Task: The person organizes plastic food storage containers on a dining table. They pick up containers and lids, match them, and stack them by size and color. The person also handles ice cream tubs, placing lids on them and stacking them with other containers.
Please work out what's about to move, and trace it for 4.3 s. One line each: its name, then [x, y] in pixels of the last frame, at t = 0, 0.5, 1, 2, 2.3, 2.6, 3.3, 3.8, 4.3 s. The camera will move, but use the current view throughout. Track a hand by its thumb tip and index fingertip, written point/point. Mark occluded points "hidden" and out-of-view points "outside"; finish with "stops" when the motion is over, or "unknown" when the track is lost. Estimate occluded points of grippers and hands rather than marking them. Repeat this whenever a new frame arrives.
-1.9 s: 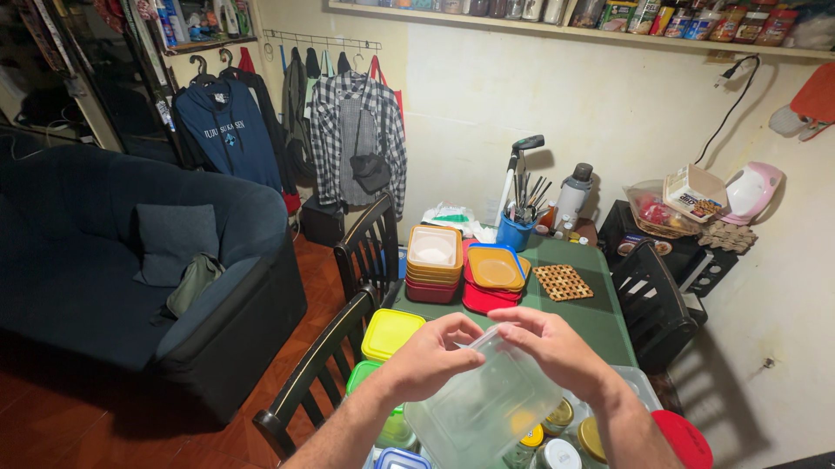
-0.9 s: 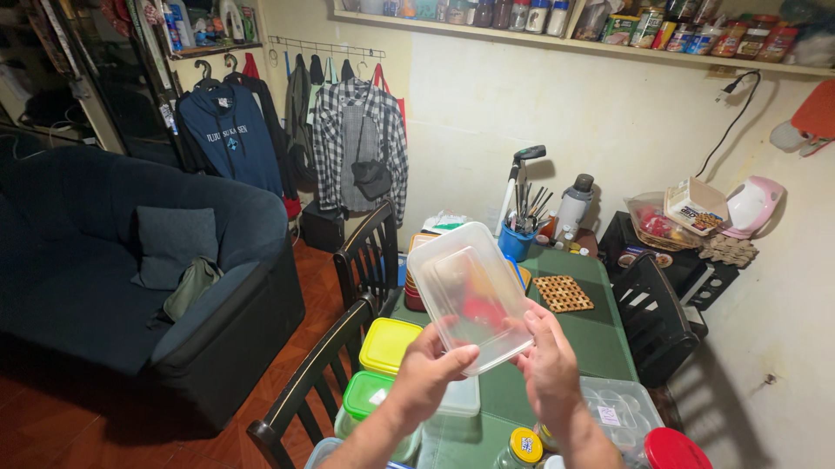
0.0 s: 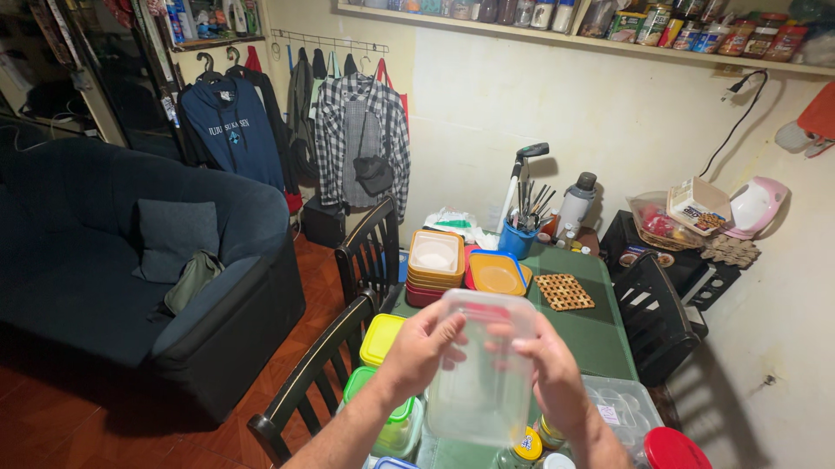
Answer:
clear rectangular container with lid: [481, 367] [490, 381] [474, 388] [481, 354] [469, 367] [466, 366] [480, 395] [479, 417] [473, 411]
left hand: [462, 318]/[473, 311] [470, 309]/[481, 302] [481, 329]/[480, 311] [405, 341]/[394, 329] [397, 364]/[385, 345] [400, 367]/[389, 347] [386, 394]/[379, 366] [429, 409]/[426, 379] [480, 433]/[458, 401]
right hand: [523, 340]/[508, 310] [537, 325]/[510, 315] [512, 343]/[498, 329] [495, 362]/[502, 356] [484, 373]/[493, 371] [480, 375]/[486, 376] [495, 408]/[509, 397] [497, 438]/[519, 424] [487, 447]/[504, 428]

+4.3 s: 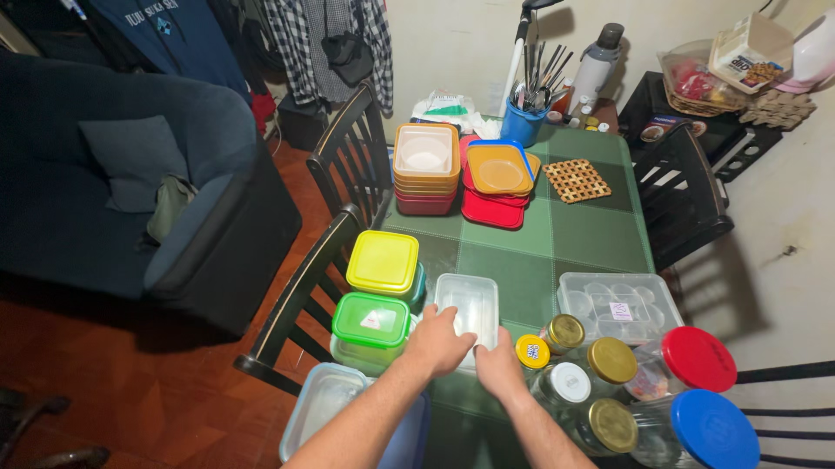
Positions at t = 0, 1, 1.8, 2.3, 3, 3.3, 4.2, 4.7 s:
clear rectangular container with lid: [466, 314] [484, 338] stops
round translucent white container: [425, 158] [425, 158] [425, 158] [425, 158] [425, 158] [429, 161] [479, 117] [475, 159]
round clear lid: [497, 172] [497, 172] [497, 172] [497, 172] [497, 172] [497, 169] [551, 148] [488, 189]
left hand: [472, 337]/[449, 307] [285, 337]/[295, 315] [231, 233]/[245, 228] [290, 170]/[304, 170] [407, 149]/[420, 143] [418, 174]/[444, 161] [453, 117]/[457, 119] [442, 147]/[449, 148]
right hand: [481, 344]/[498, 325] [309, 332]/[317, 294] [302, 247]/[320, 229] [363, 235]/[384, 227] [466, 190]/[480, 189] [485, 178]/[494, 177] [548, 153]/[546, 152] [499, 212]/[500, 206]

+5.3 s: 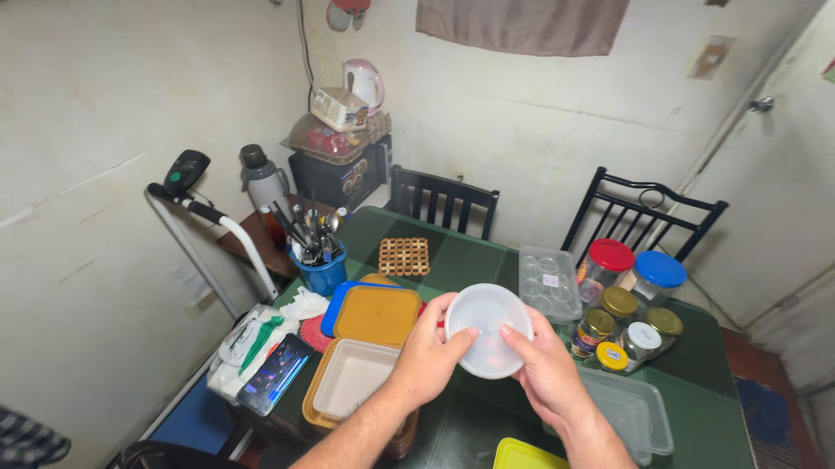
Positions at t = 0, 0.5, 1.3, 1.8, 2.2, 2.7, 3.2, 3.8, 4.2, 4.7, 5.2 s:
round translucent white container: [489, 334] [501, 353] [492, 354] [491, 344] [488, 362] [513, 369] [640, 419] [627, 418] [624, 397] stops
round clear lid: [488, 328] [502, 349] [492, 350] [492, 340] [488, 357] [512, 367] [640, 417] [628, 416] [626, 393] stops
left hand: [473, 333]/[464, 298] [488, 346]/[490, 296] [482, 312]/[483, 298] [479, 312]/[471, 294] [475, 320]/[474, 310] [505, 351]/[503, 333] [488, 382]/[480, 365] [466, 429]/[463, 413] [446, 405]/[444, 393] [342, 432]/[351, 414] [348, 365]/[346, 347]
right hand: [508, 328]/[504, 306] [514, 312]/[504, 302] [502, 304]/[489, 302] [514, 295]/[494, 294] [503, 309]/[488, 300] [550, 344]/[534, 331] [667, 393]/[668, 405] [657, 398]/[671, 403] [620, 380]/[642, 369] [452, 393]/[454, 363] [457, 357]/[462, 350]

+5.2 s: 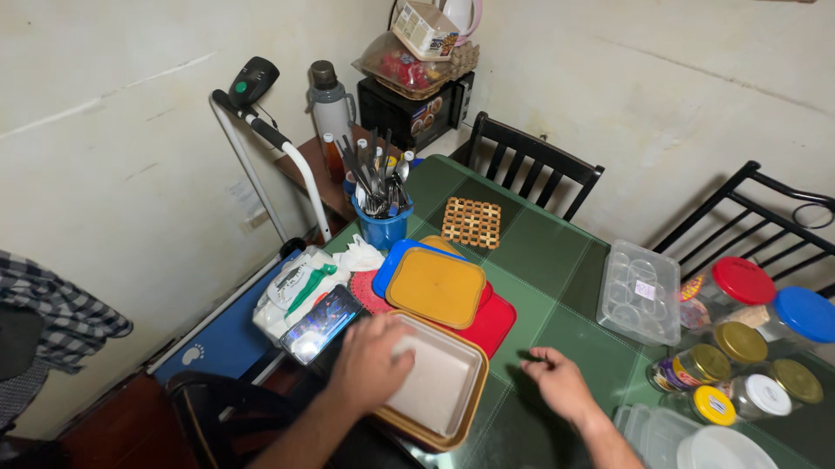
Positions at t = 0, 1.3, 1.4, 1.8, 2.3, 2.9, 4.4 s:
mustard yellow tub lid: [436, 287] [538, 228] [535, 219] [487, 239] [484, 222] [492, 216] [510, 232]
blue tub lid: [391, 267] [391, 267] [391, 267] [498, 220] [478, 219] [487, 217] [498, 240]
mustard yellow tub lid: [438, 245] [438, 245] [438, 245] [438, 245] [462, 216] [471, 216] [471, 251]
stack of red tub lids: [489, 322] [459, 292] [462, 294] [469, 320] stops
left hand: [411, 355]/[410, 332] [425, 275]/[410, 244] [427, 275]/[411, 239] [453, 243]/[437, 224] [469, 230]/[453, 228] [460, 224]/[455, 241] [396, 392]/[389, 352]
right hand: [526, 363]/[531, 353] [571, 249]/[563, 253] [564, 237]/[559, 242] [515, 251]/[542, 235] [506, 239]/[518, 240] [521, 225]/[519, 229] [550, 253]/[539, 252]

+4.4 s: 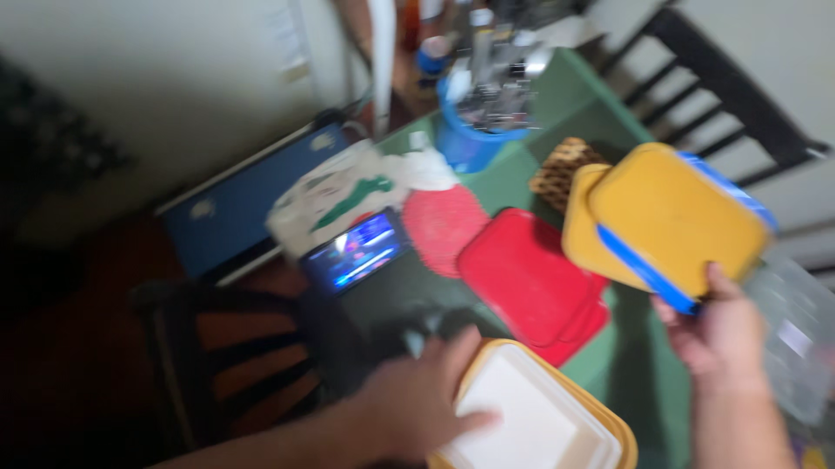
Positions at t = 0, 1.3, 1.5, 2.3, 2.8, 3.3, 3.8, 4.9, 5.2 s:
mustard yellow tub lid: [678, 219] [651, 293] [642, 314] [633, 344] [681, 390] stops
blue tub lid: [681, 234] [655, 298] [641, 319] [641, 336] [665, 329] [665, 329] [665, 329] hidden hidden
mustard yellow tub lid: [613, 229] [671, 315] [668, 334] [686, 408] hidden hidden hidden hidden hidden
white ice cream lid with yellow label: hidden [512, 299] [513, 293] [541, 247] [619, 368] [641, 444] outside outside outside
white rectangular ice cream tub: [532, 419] [532, 419] [532, 419] [532, 419] [532, 419] [526, 439] [613, 417] [810, 455] outside
left hand: [472, 410]/[461, 334] [516, 267]/[497, 267] [486, 288]/[479, 284] [489, 270]/[496, 247] [544, 364]/[549, 356] [558, 443]/[566, 436] outside outside/[801, 423] outside/[834, 435]
right hand: [718, 265]/[693, 254] [673, 339]/[667, 330] [661, 357]/[660, 344] [645, 375]/[648, 364] [674, 403]/[681, 377] [613, 455]/[623, 434] [703, 434]/[701, 437] outside outside

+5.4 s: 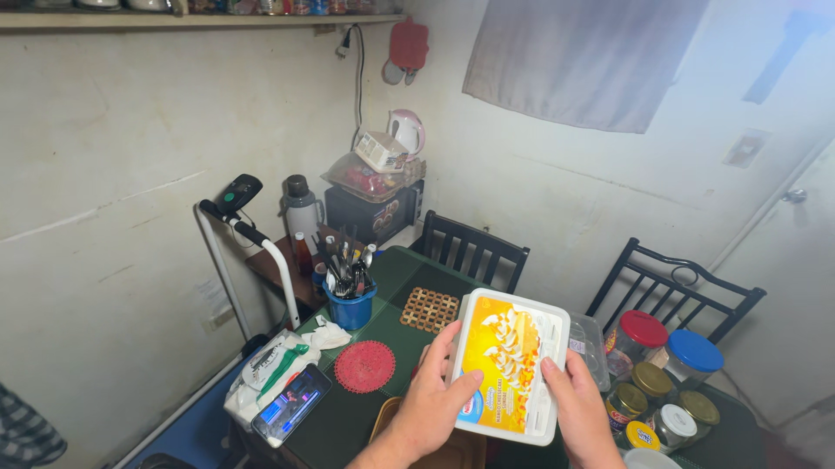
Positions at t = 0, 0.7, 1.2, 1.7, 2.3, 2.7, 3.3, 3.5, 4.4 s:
white ice cream lid with yellow label: [509, 366] [494, 408] [488, 436] [497, 372] [492, 422] [490, 403] [507, 395] [500, 400] [368, 354]
white rectangular ice cream tub: [510, 365] [500, 387] [492, 411] [500, 370] [506, 386] [497, 375] [511, 398] [505, 404] [378, 360]
left hand: [477, 378]/[460, 326] [490, 354]/[476, 320] [487, 395]/[478, 351] [454, 338]/[455, 312] [497, 415]/[496, 349] [480, 393]/[473, 322] [453, 374]/[454, 359] [436, 388]/[435, 383] [345, 377]/[338, 386]
right hand: [548, 362]/[539, 347] [533, 367]/[532, 332] [501, 380]/[507, 338] [548, 371]/[541, 339] [508, 409]/[522, 331] [531, 412]/[540, 355] [549, 386]/[546, 351] [544, 383]/[544, 353] [535, 430]/[540, 396]

